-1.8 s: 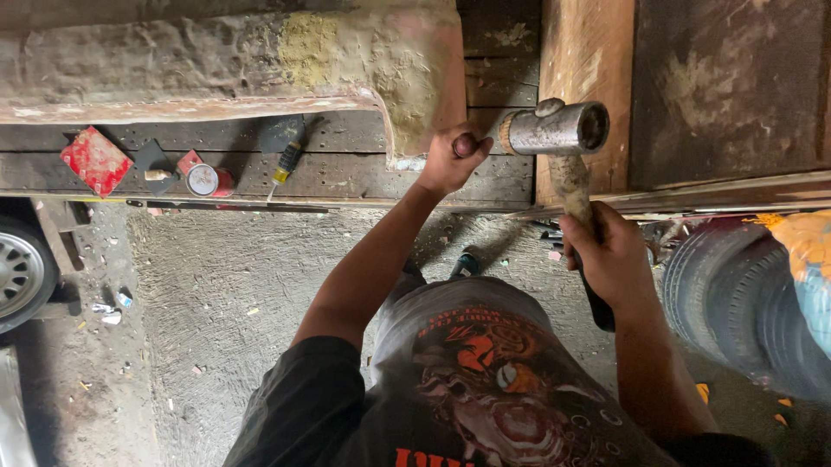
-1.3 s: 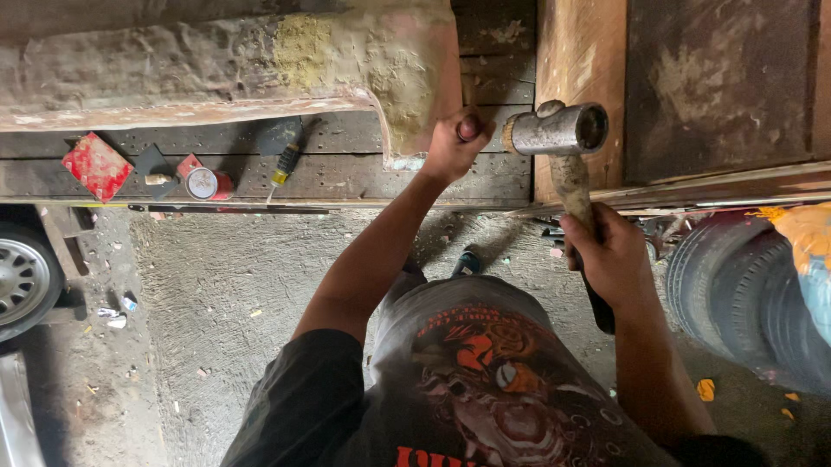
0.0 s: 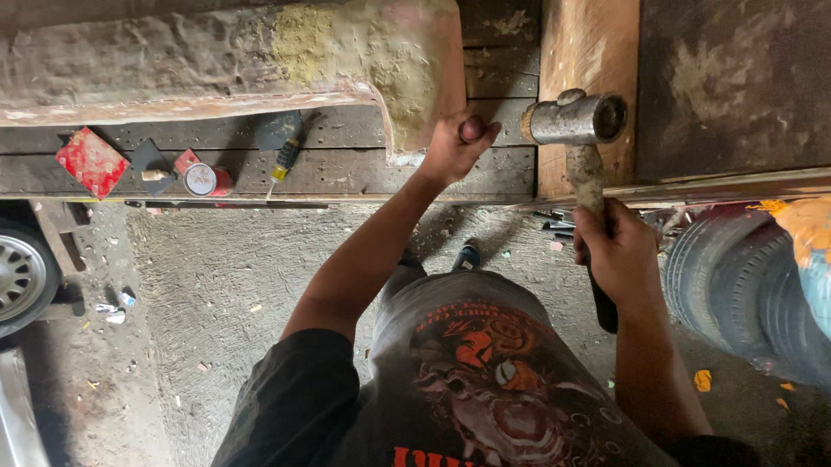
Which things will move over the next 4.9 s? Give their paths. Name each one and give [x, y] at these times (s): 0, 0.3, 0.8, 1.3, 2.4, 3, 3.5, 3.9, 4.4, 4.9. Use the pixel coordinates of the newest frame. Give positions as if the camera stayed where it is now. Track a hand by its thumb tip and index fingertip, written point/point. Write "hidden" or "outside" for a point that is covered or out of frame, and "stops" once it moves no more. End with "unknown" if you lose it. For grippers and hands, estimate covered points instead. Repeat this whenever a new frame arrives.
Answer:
metal-headed mallet: [578, 130] [577, 141] [588, 170] [591, 203] [588, 236] [617, 193] [601, 128] [538, 143] [536, 159] [588, 196]
red-handled screwdriver: [470, 131] [483, 191] [492, 218] [496, 211] [497, 186] [512, 171] [487, 137] [466, 142] [442, 137] [495, 211]
left hand: [496, 130]/[481, 137] [512, 198]/[494, 204] [519, 240]/[514, 230] [522, 230]/[517, 220] [520, 197]/[513, 184] [542, 171]/[533, 162] [513, 143]/[503, 134] [492, 146]/[488, 129] [466, 133]/[461, 134] [518, 233]/[517, 219]
right hand: [579, 211]/[579, 223] [579, 221]/[579, 233] [590, 246]/[586, 257] [596, 275]/[593, 280] [579, 276]/[575, 291] [601, 253]/[600, 262] [590, 203]/[584, 207] [542, 218]/[556, 212] [552, 234]/[552, 248] [592, 258]/[583, 267]

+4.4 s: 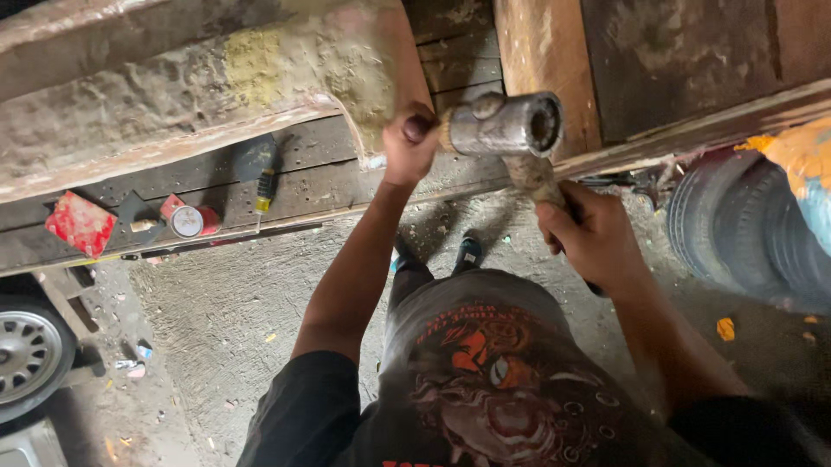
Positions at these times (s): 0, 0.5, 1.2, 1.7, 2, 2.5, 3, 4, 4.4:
metal-headed mallet: [509, 134] [572, 161] [565, 166] [551, 219] [566, 212] [561, 202] [545, 187] [652, 176] [661, 168]
red-handled screwdriver: [414, 131] [483, 196] [483, 197] [481, 177] [478, 175] [481, 173] [480, 160] [504, 167] [498, 171]
left hand: [437, 122]/[433, 125] [510, 213]/[506, 199] [507, 214]/[504, 203] [505, 186]/[503, 175] [500, 190]/[500, 174] [505, 186]/[502, 169] [507, 168]/[500, 153] [545, 175]/[530, 166] [540, 180]/[523, 170]
right hand: [540, 206]/[543, 220] [587, 224]/[581, 235] [584, 225]/[575, 236] [571, 260]/[573, 257] [566, 250]/[565, 262] [568, 252]/[567, 262] [564, 236]/[570, 235] [636, 238]/[627, 249] [645, 235]/[634, 248]

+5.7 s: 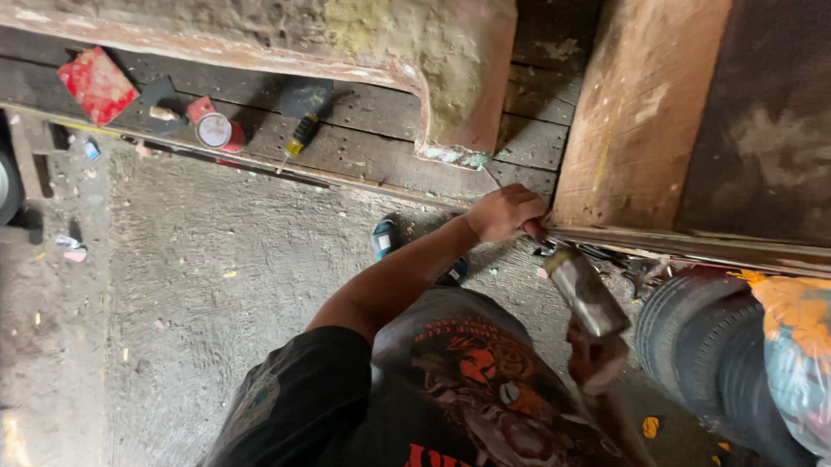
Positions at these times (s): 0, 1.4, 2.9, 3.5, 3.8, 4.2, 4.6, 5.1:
metal-headed mallet: [587, 296] [580, 260] [633, 235] [608, 210] [729, 232] [686, 234] [652, 240] [626, 247]
red-handled screwdriver: [517, 209] [519, 207] [543, 182] [536, 177] [543, 213] [535, 209] [516, 217] [509, 221]
left hand: [539, 233]/[542, 212] [539, 233]/[545, 214] [573, 196]/[566, 184] [560, 191]/[560, 174] [570, 229]/[566, 221] [567, 228]/[557, 216] [540, 237]/[547, 224] [531, 252]/[539, 234]
right hand: [578, 327]/[573, 324] [574, 309]/[568, 309] [614, 291]/[606, 302] [607, 276]/[611, 295] [674, 296]/[658, 305] [647, 296]/[629, 292] [626, 301]/[611, 307] [607, 301]/[592, 301]

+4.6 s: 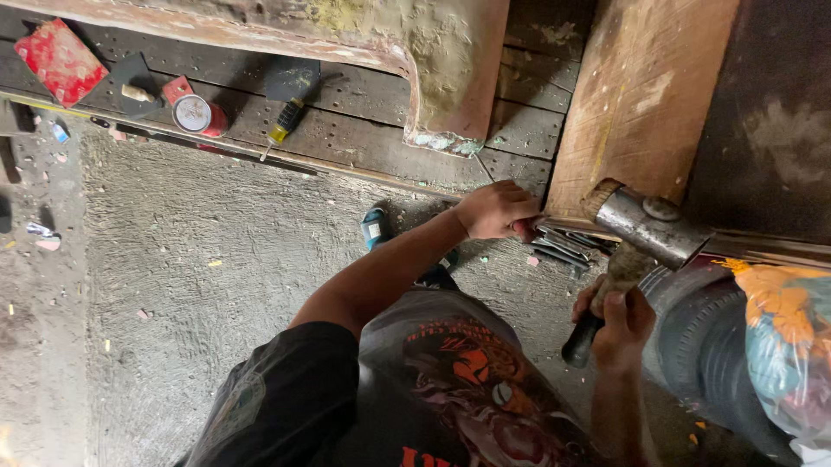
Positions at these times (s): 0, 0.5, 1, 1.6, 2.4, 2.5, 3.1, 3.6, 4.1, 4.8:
metal-headed mallet: [645, 232] [618, 239] [566, 266] [583, 256] [561, 255] [558, 247] [611, 260] [569, 230] [622, 238] [617, 238]
red-handled screwdriver: [508, 208] [501, 212] [498, 201] [501, 203] [500, 192] [504, 195] [509, 189] [483, 179] [508, 201] [507, 200]
left hand: [532, 228]/[539, 214] [522, 243]/[531, 225] [525, 226]/[524, 207] [529, 229]/[520, 212] [527, 215]/[527, 197] [527, 207]/[533, 201] [540, 209]/[535, 194] [507, 178]/[496, 178] [532, 224]/[534, 205] [530, 214]/[521, 209]
right hand: [619, 294]/[602, 300] [598, 294]/[583, 293] [558, 305]/[546, 312] [575, 303]/[563, 308] [549, 296]/[544, 307] [550, 294]/[549, 303] [587, 299]/[571, 303] [565, 282]/[563, 295] [605, 293]/[594, 289] [604, 296]/[592, 304]

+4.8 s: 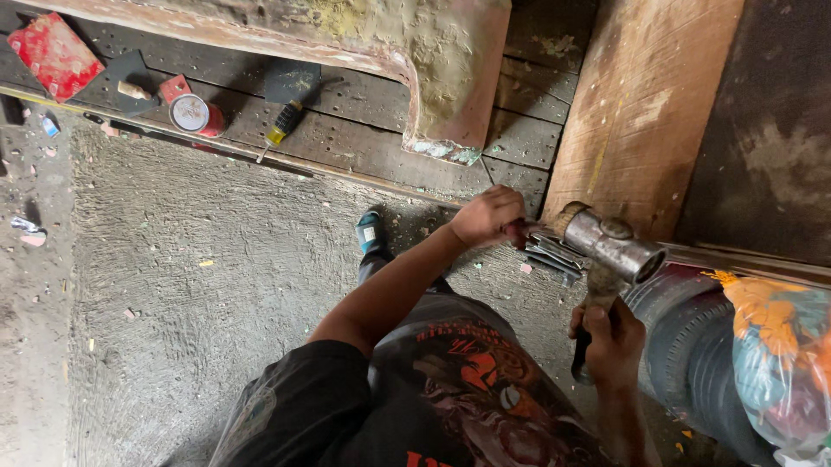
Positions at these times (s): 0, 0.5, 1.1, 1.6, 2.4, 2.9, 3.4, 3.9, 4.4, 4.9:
metal-headed mallet: [612, 250] [571, 268] [622, 250] [606, 254] [557, 259] [562, 251] [604, 250] [630, 251] [617, 243] [596, 247]
red-handled screwdriver: [504, 210] [510, 198] [506, 209] [508, 212] [506, 203] [505, 193] [514, 185] [515, 179] [502, 210] [491, 208]
left hand: [526, 225]/[518, 219] [539, 212]/[530, 200] [517, 231]/[531, 209] [528, 233]/[528, 217] [536, 218]/[531, 208] [522, 219]/[523, 198] [541, 192]/[535, 184] [538, 188]/[533, 176] [518, 227]/[525, 213] [507, 217]/[506, 213]
right hand: [598, 307]/[585, 315] [566, 304]/[566, 304] [599, 300]/[588, 306] [589, 307]/[579, 310] [555, 310]/[559, 315] [552, 299]/[551, 309] [573, 284]/[562, 289] [593, 291]/[583, 290] [592, 297]/[575, 293] [578, 303]/[561, 300]

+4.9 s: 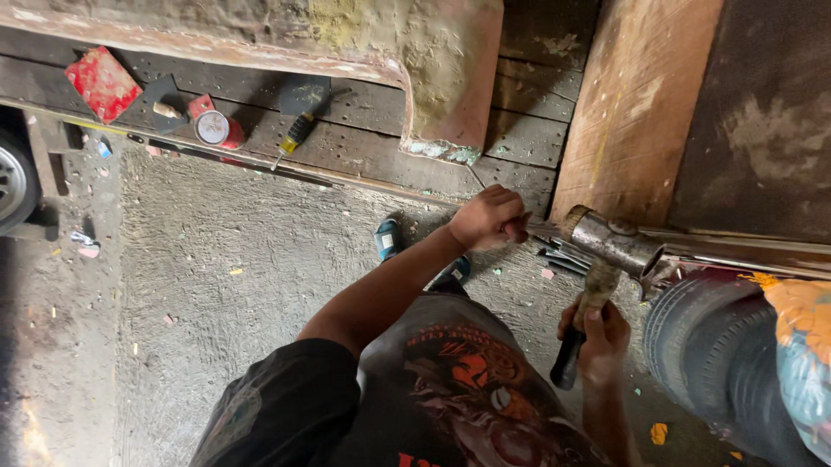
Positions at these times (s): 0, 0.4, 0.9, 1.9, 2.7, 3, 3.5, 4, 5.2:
metal-headed mallet: [612, 249] [585, 227] [532, 167] [640, 221] [602, 216] [592, 221] [595, 219] [595, 234] [627, 221]
red-handled screwdriver: [500, 211] [420, 133] [403, 108] [525, 218] [515, 193] [500, 203] [513, 205] [510, 194] [518, 182]
left hand: [517, 220]/[515, 216] [447, 132]/[437, 137] [436, 99]/[418, 105] [540, 253]/[557, 229] [540, 217]/[540, 200] [527, 213]/[513, 206] [545, 222]/[535, 215] [534, 204]/[526, 202] [547, 186]/[538, 180]
right hand: [592, 307]/[576, 305] [572, 286]/[559, 285] [525, 228]/[521, 238] [591, 286]/[588, 287] [605, 277]/[598, 282] [604, 275]/[598, 289] [602, 285]/[595, 285] [599, 289]/[601, 293] [617, 279]/[613, 282]

